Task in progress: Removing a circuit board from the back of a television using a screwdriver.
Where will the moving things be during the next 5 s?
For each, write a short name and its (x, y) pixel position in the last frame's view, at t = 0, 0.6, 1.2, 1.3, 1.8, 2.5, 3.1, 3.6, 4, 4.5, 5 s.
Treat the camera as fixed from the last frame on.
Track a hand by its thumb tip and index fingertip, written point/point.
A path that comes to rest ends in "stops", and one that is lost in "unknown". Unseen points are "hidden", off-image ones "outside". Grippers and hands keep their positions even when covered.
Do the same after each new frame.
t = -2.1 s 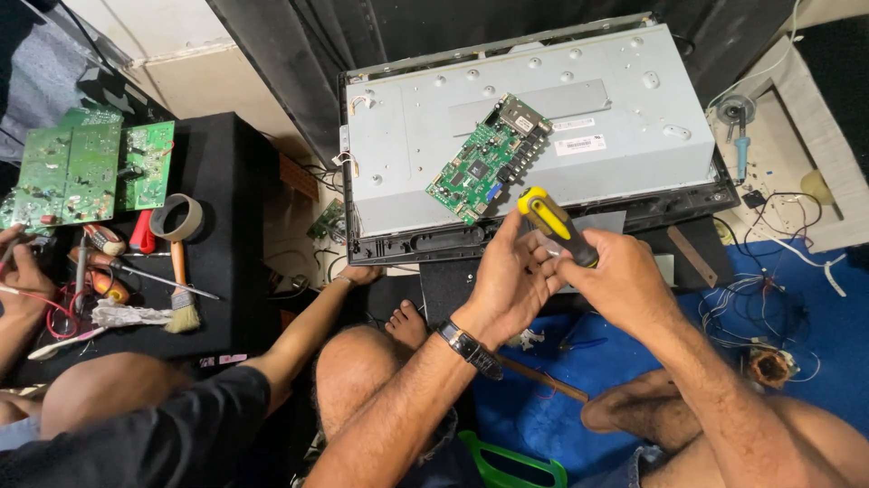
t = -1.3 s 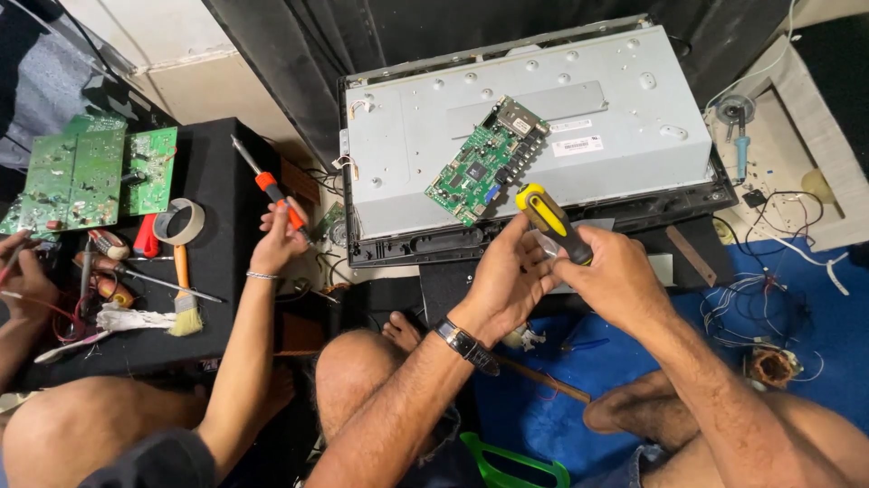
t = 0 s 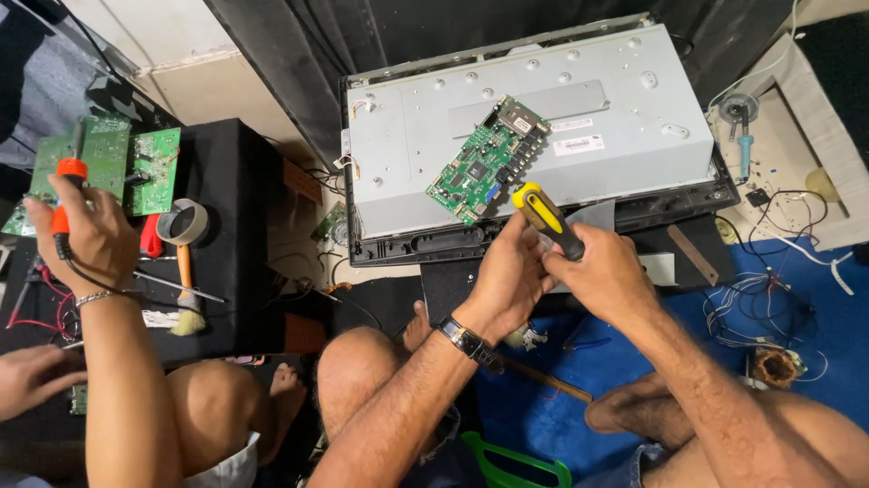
long screwdriver with yellow and black handle: (558, 232) (560, 230) (561, 228) (561, 228) (563, 227) (579, 215) (639, 217) (613, 221) (631, 221) (718, 220) (699, 263)
clear plastic bag: (587, 222) (590, 222) (594, 218) (595, 218) (593, 215) (590, 215) (583, 242) (565, 248) (568, 250) (567, 243) (547, 223)
left hand: (524, 197)/(561, 228) (521, 203)/(560, 223) (522, 200)/(545, 237) (521, 199)/(544, 237) (525, 206)/(563, 224) (552, 225)/(554, 214) (584, 313)/(559, 179) (551, 273)/(563, 200) (555, 278)/(560, 220) (540, 268)/(549, 221) (529, 248)/(531, 192)
right hand: (546, 261)/(560, 265) (550, 261)/(557, 263) (549, 259)/(557, 262) (549, 259)/(557, 262) (551, 256)/(560, 260) (567, 241)/(580, 250) (605, 245)/(607, 240) (584, 254)/(596, 247) (595, 250)/(605, 245) (669, 238)/(680, 237) (668, 276)/(691, 291)

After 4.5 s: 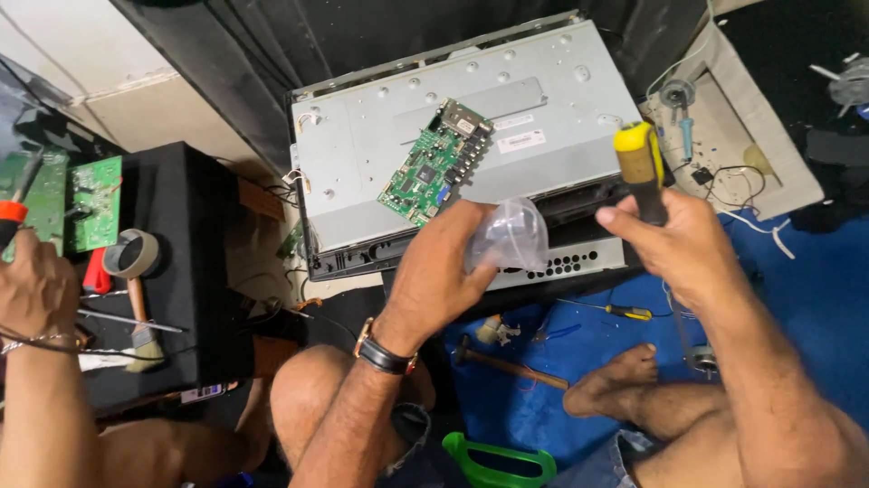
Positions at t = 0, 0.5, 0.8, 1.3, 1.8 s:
long screwdriver with yellow and black handle: (649, 201) (648, 244) (640, 239) (644, 240) (638, 250)
clear plastic bag: (511, 236) (488, 218) (488, 217) (481, 219) (476, 218)
silver metal plate with port holes: (557, 263) (557, 263) (532, 272) (530, 280) (541, 293)
left hand: (489, 263)/(491, 217) (474, 245)/(469, 190) (472, 243)/(468, 186) (472, 239)/(465, 184) (482, 256)/(460, 182)
right hand: (608, 222)/(619, 220) (621, 259)/(644, 271) (610, 252)/(635, 257) (615, 256)/(629, 255) (619, 265)/(629, 270)

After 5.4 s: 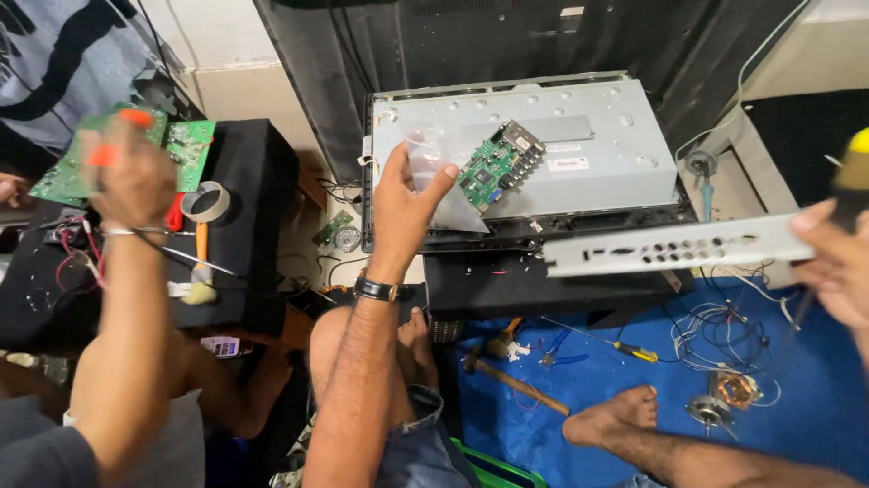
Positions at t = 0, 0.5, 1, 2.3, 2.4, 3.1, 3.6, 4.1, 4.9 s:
long screwdriver with yellow and black handle: (847, 206) (691, 233) (663, 250) (712, 236) (711, 235) (705, 228) (666, 235) (611, 204) (588, 175)
clear plastic bag: (437, 179) (470, 181) (470, 182) (531, 271) (530, 271) (517, 285) (470, 272) stops
silver metal plate with port holes: (679, 248) (581, 266) (561, 270) (575, 282) stops
left hand: (455, 173)/(424, 140) (480, 182)/(452, 140) (481, 187)/(452, 143) (505, 287)/(521, 247) (502, 288)/(513, 250) (481, 279)/(496, 262) (541, 275)/(531, 227) (533, 207)/(586, 211) (531, 211)/(558, 218)
right hand: (786, 232)/(788, 230) (669, 246)/(671, 245) (640, 259)/(640, 259) (684, 242)/(683, 243) (684, 240)/(684, 242) (677, 227)/(671, 229) (663, 203)/(652, 223) (607, 178)/(596, 198) (574, 164)/(569, 178)

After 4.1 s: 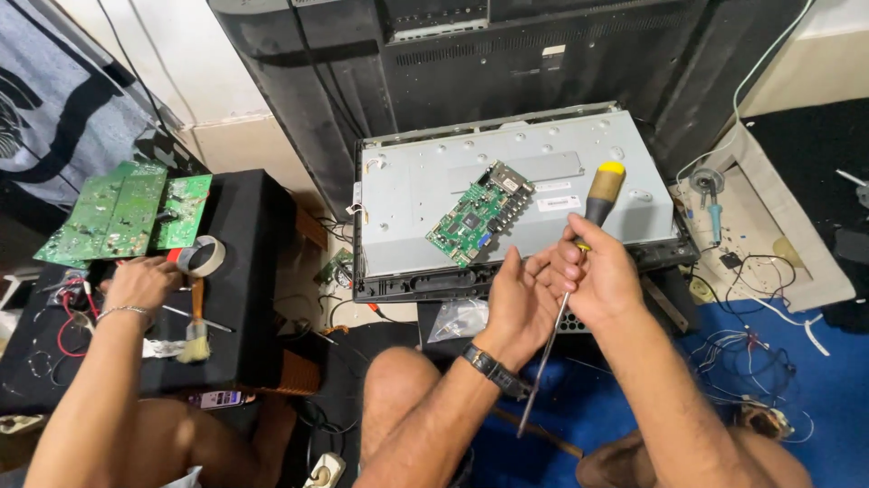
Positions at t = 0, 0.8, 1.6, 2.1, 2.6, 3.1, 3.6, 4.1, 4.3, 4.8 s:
long screwdriver with yellow and black handle: (584, 240) (557, 213) (582, 194) (550, 243) (538, 255) (535, 263) (574, 234) (575, 235) (578, 231) (619, 222)
small dark screw: hidden (549, 281) (545, 280) (522, 265) hidden hidden hidden hidden hidden (530, 239)
left hand: (510, 243)/(563, 245) (509, 247)/(535, 254) (505, 244)/(551, 240) (472, 233)/(525, 223) (472, 229)/(528, 214) (469, 227)/(525, 216) (532, 247)/(552, 245) (532, 247)/(546, 241) (536, 249)/(550, 236) (519, 242)/(529, 236)
right hand: (578, 214)/(569, 235) (542, 203)/(539, 216) (572, 188)/(556, 206) (521, 257)/(535, 255) (521, 276)/(531, 269) (527, 282)/(538, 272) (551, 249)/(558, 236) (547, 244)/(557, 239) (548, 240)/(557, 242) (593, 213)/(591, 239)

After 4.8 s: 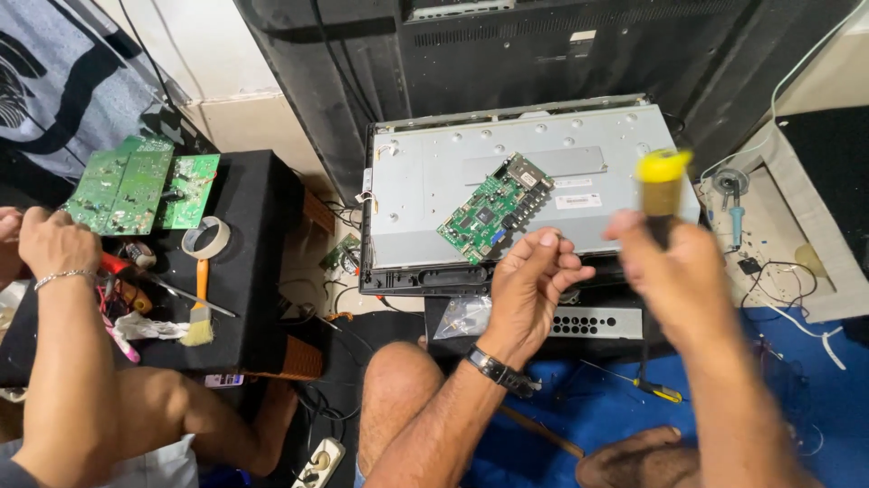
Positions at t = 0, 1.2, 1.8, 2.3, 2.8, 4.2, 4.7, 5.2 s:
long screwdriver with yellow and black handle: (659, 224) (764, 245) (754, 241) (754, 244) (734, 244) (643, 363) (552, 349) (565, 338)
small dark screw: (558, 237) (548, 236) (543, 233) (538, 233) (503, 222) (441, 203) (449, 204) (464, 198)
left hand: (547, 240)/(557, 234) (529, 238)/(542, 229) (524, 236)/(538, 227) (520, 234)/(533, 226) (487, 224)/(495, 212) (430, 207)/(443, 197) (439, 205)/(451, 198) (455, 201)/(474, 191)
right hand: (631, 213)/(625, 240) outside outside outside/(862, 238) (817, 214)/(760, 237) (686, 463)/(573, 351) (568, 388)/(545, 345) (582, 363)/(550, 341)

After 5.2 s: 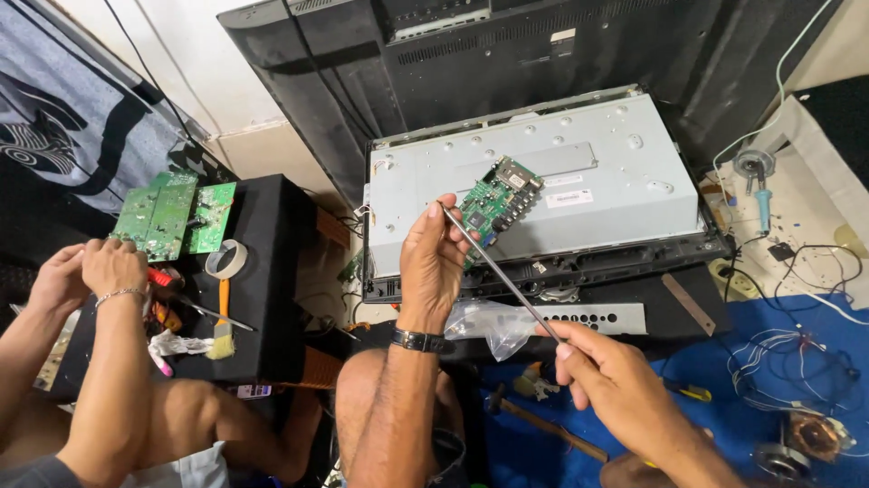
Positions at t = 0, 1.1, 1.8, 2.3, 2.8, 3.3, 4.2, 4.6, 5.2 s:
long screwdriver with yellow and black handle: (550, 331) (622, 328) (594, 338) (585, 335) (583, 334) (584, 335) (584, 335) (584, 337) (577, 341)
small dark screw: (441, 205) (508, 227) (493, 255) stops
left hand: (432, 208)/(451, 197) (464, 249)/(480, 271) (457, 247)/(469, 261) (458, 247)/(473, 260) stops
right hand: (565, 354)/(537, 335) (654, 365)/(629, 337) (610, 361)/(600, 341) (601, 358)/(590, 339) (599, 355)/(588, 339) (600, 357)/(590, 338) (597, 359)/(587, 341) (597, 360)/(585, 342) (596, 360)/(577, 354)

